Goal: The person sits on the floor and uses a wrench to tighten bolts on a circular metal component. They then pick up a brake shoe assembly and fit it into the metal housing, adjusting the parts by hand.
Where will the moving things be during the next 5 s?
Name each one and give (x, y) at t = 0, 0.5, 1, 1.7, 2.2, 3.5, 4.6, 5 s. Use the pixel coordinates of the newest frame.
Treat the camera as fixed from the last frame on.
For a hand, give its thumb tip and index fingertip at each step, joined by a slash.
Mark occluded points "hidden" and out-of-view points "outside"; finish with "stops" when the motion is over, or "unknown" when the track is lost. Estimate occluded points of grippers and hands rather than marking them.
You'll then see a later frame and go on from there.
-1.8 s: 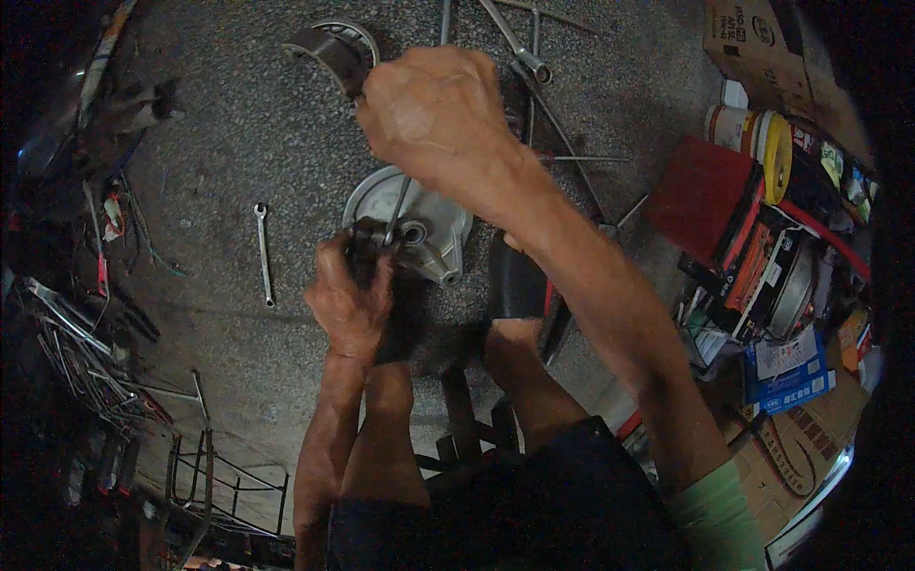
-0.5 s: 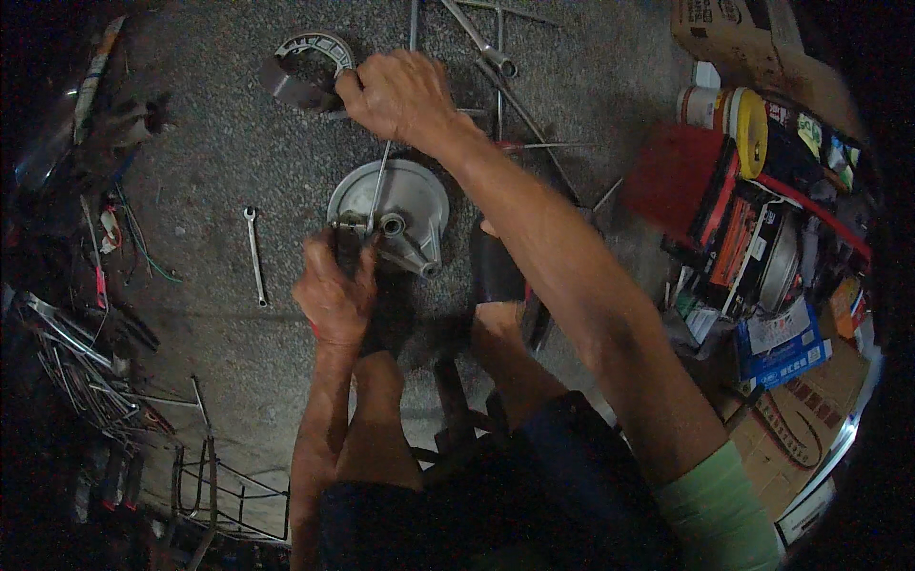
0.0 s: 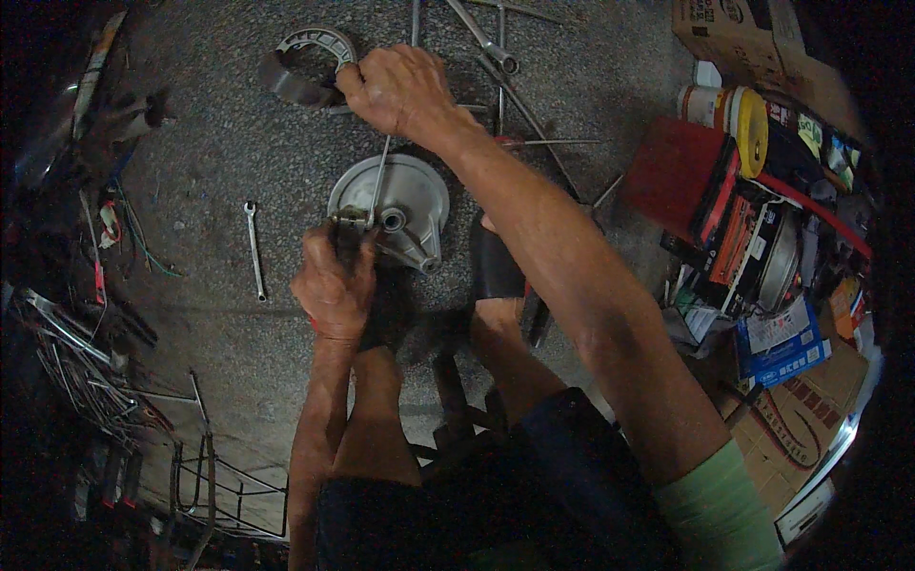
round silver brake backing plate with lever: (389, 213) (385, 204) (390, 208) (379, 213) (406, 200) (406, 200) (415, 193) (414, 194)
L-shaped socket wrench: (383, 164) (419, 131) (420, 149) (392, 169) (426, 178) (491, 253) (430, 260) (426, 262)
dark steel ring wrench: hidden hidden hidden hidden hidden (331, 236) (354, 234) (354, 238)
left hand: (365, 238)/(329, 227) (392, 228)/(358, 216) (407, 226)/(373, 214) (362, 246)/(326, 232) (366, 253)/(333, 240) (337, 247)/(336, 241) (375, 258)/(348, 221) (389, 261)/(346, 218)
right hand: (351, 77)/(365, 85) (387, 69)/(385, 62) (384, 74)/(400, 78) (377, 76)/(397, 85) (439, 133)/(436, 162) (506, 250)/(494, 241) (447, 295)/(433, 264) (443, 302)/(423, 266)

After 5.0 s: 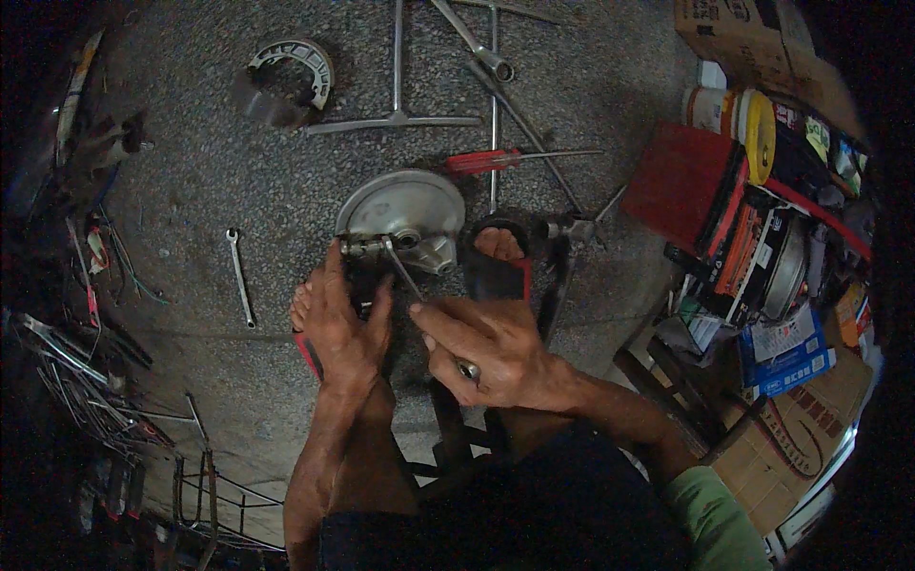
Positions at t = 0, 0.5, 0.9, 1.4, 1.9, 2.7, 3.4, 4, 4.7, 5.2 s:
round silver brake backing plate with lever: (403, 224) (399, 225) (399, 224) (397, 224) (415, 212) (434, 207) hidden hidden (403, 240) (409, 234)
L-shaped socket wrench: (419, 295) (423, 307) (426, 299) (435, 310) (450, 298) hidden hidden hidden (384, 210) (376, 194)
left hand: (382, 285)/(335, 242) (380, 279)/(334, 239) (378, 277)/(339, 240) (387, 271)/(350, 243) (414, 268)/(387, 255) (421, 248)/(406, 222) (370, 275)/(339, 246) (366, 269)/(332, 235) (371, 255)/(329, 235) (374, 246)/(326, 228)
right hand: (438, 336)/(415, 303) (437, 365)/(423, 334) (441, 350)/(421, 321) (454, 363)/(432, 343) (471, 352)/(447, 337) (538, 231)/(526, 217) (357, 203)/(387, 200) (330, 166)/(354, 158) (366, 114)/(383, 132) (365, 100)/(371, 132)

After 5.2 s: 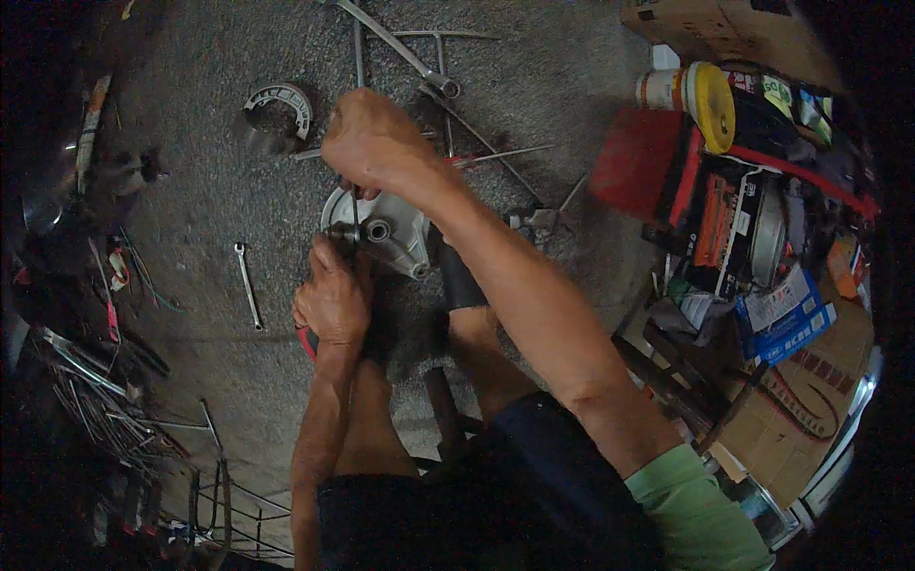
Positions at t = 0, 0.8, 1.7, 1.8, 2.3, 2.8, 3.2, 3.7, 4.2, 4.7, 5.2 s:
round silver brake backing plate with lever: (376, 228) (347, 220) (347, 220) (378, 221) (373, 223) (370, 210) (366, 199) (366, 205) (366, 206) (341, 244) (331, 240)
L-shaped socket wrench: (355, 204) hidden (502, 180) stops
dark steel ring wrench: hidden (314, 250) (287, 236) (289, 229) (282, 210) stops
left hand: (360, 252)/(318, 239) (319, 277)/(310, 261) (283, 264)/(262, 252) (288, 264)/(267, 251) (304, 264)/(288, 253) (353, 287)/(345, 291) (342, 271)/(339, 276) (352, 274)/(341, 271) (366, 278)/(371, 275) (269, 290)/(322, 265) (269, 282)/(328, 263)
right hand: (336, 129)/(345, 154) (354, 177)/(375, 192) (408, 281)/(422, 244) (403, 281)/(413, 256) (412, 266)/(410, 257) (418, 227)/(433, 199) (414, 253)/(434, 219) (414, 248)/(437, 238) (399, 271)/(409, 240) (362, 339)/(354, 319) (399, 273)/(417, 255)

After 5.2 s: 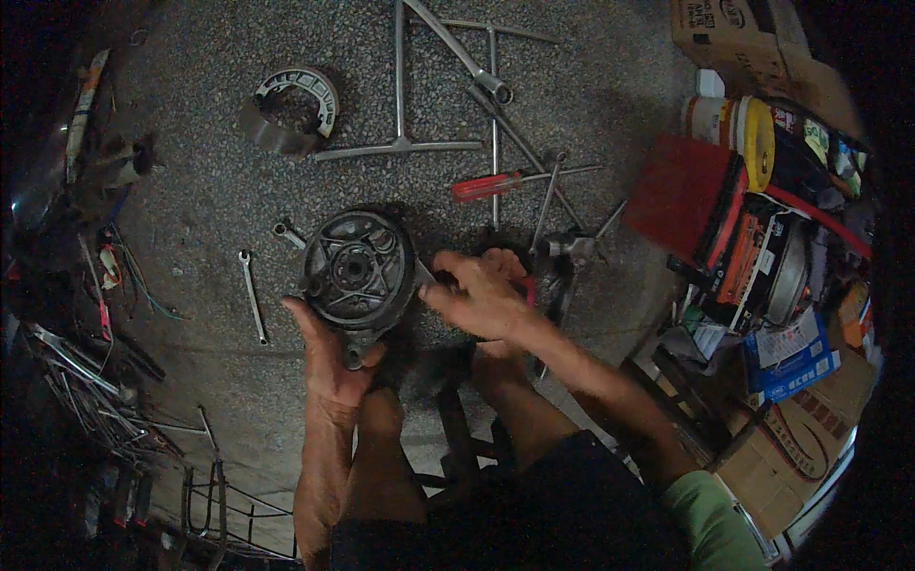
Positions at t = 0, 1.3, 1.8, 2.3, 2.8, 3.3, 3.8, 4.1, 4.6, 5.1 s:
round silver brake backing plate with lever: (357, 268) (356, 255) (368, 256) (358, 263) (363, 265) (358, 258) (374, 269) (378, 263) (379, 226) (368, 220)
left hand: (277, 297)/(344, 275) (276, 290)/(358, 275) (286, 296)/(368, 291) (285, 295)/(361, 293) (265, 264)/(342, 253) (315, 292)/(346, 291) (384, 322)/(361, 291) (385, 314)/(369, 291) (382, 267)/(373, 260) (298, 277)/(280, 266)
right hand: (425, 294)/(445, 274) (441, 330)/(434, 312) (400, 333)/(410, 307) (459, 328)/(458, 328) (473, 294)/(474, 319) (439, 307)/(456, 247) (459, 298)/(453, 262) (456, 298)/(464, 270) (445, 286)/(462, 269) (443, 189)/(451, 172)

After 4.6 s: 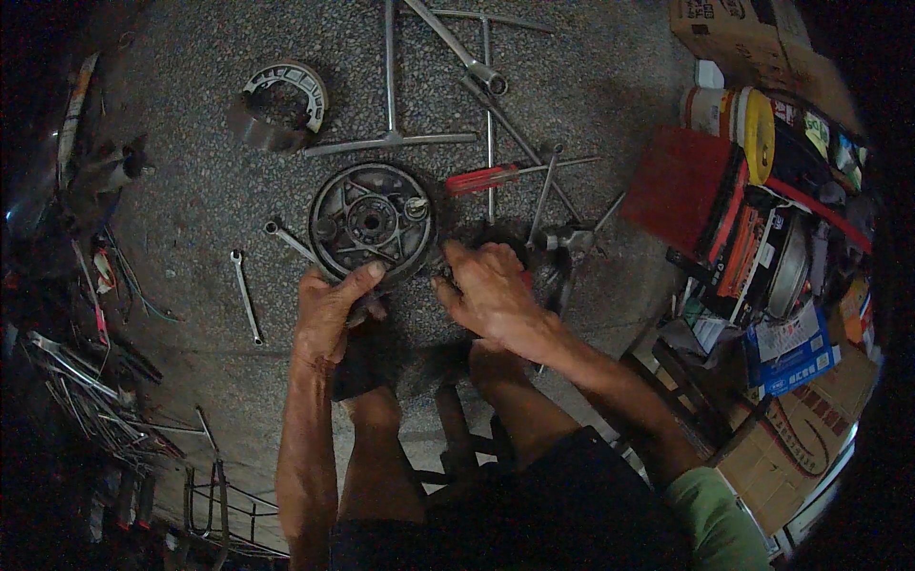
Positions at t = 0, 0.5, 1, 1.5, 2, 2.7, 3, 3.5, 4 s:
brake shoe assembly: (280, 106) (280, 106) (283, 105) (360, 211) (371, 271) (373, 300) (392, 350) (399, 367) (403, 378)
left hand: (375, 265)/(366, 257) (291, 277)/(273, 265) (270, 117)/(253, 106) (317, 241)/(293, 180) (380, 324)/(322, 247) (377, 343)/(324, 271) (393, 385)/(334, 311) (397, 412)/(358, 332) (406, 420)/(369, 340)
right hand: (440, 282)/(457, 265) (436, 184)/(444, 166) (322, 94)/(341, 77) (396, 192)/(388, 170) (379, 257)/(394, 218) (388, 357)/(392, 268) (404, 397)/(409, 317) (422, 414)/(404, 337) (424, 426)/(409, 343)

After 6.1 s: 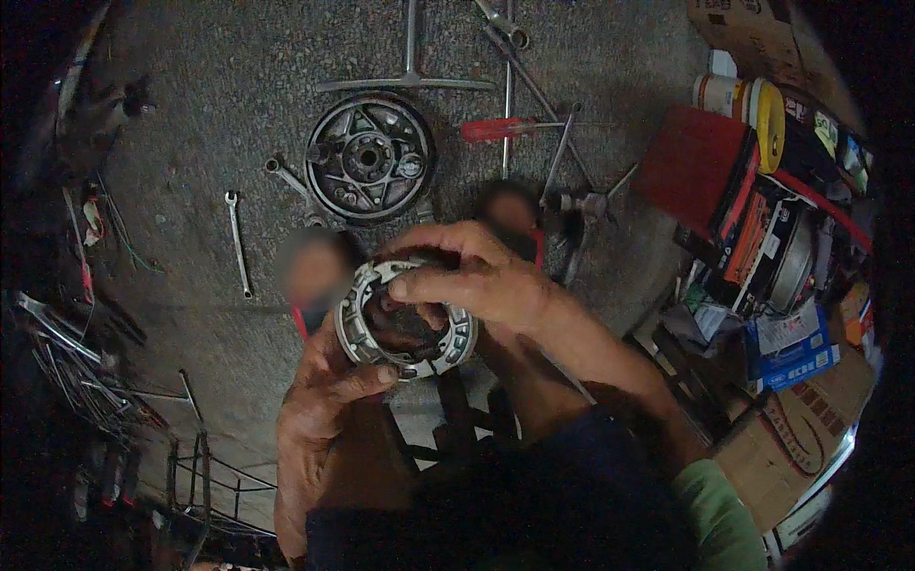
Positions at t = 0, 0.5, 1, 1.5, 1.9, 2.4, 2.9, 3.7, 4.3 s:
brake shoe assembly: (406, 317) (404, 305) (391, 284) (366, 241) (366, 239) (355, 222) (348, 206) (345, 200) (361, 188)
left hand: (395, 375)/(380, 287) (408, 361)/(385, 286) (357, 286)/(339, 250) (319, 222)/(323, 231) (312, 225)/(325, 232) (324, 238)/(328, 208) (326, 231)/(314, 206) (316, 224)/(310, 205) (344, 230)/(324, 200)
right hand: (391, 290)/(376, 270) (386, 278)/(381, 254) (380, 297)/(371, 246) (392, 271)/(412, 201) (398, 258)/(400, 192) (392, 247)/(374, 207) (377, 258)/(353, 210) (369, 261)/(352, 215) (398, 256)/(379, 210)

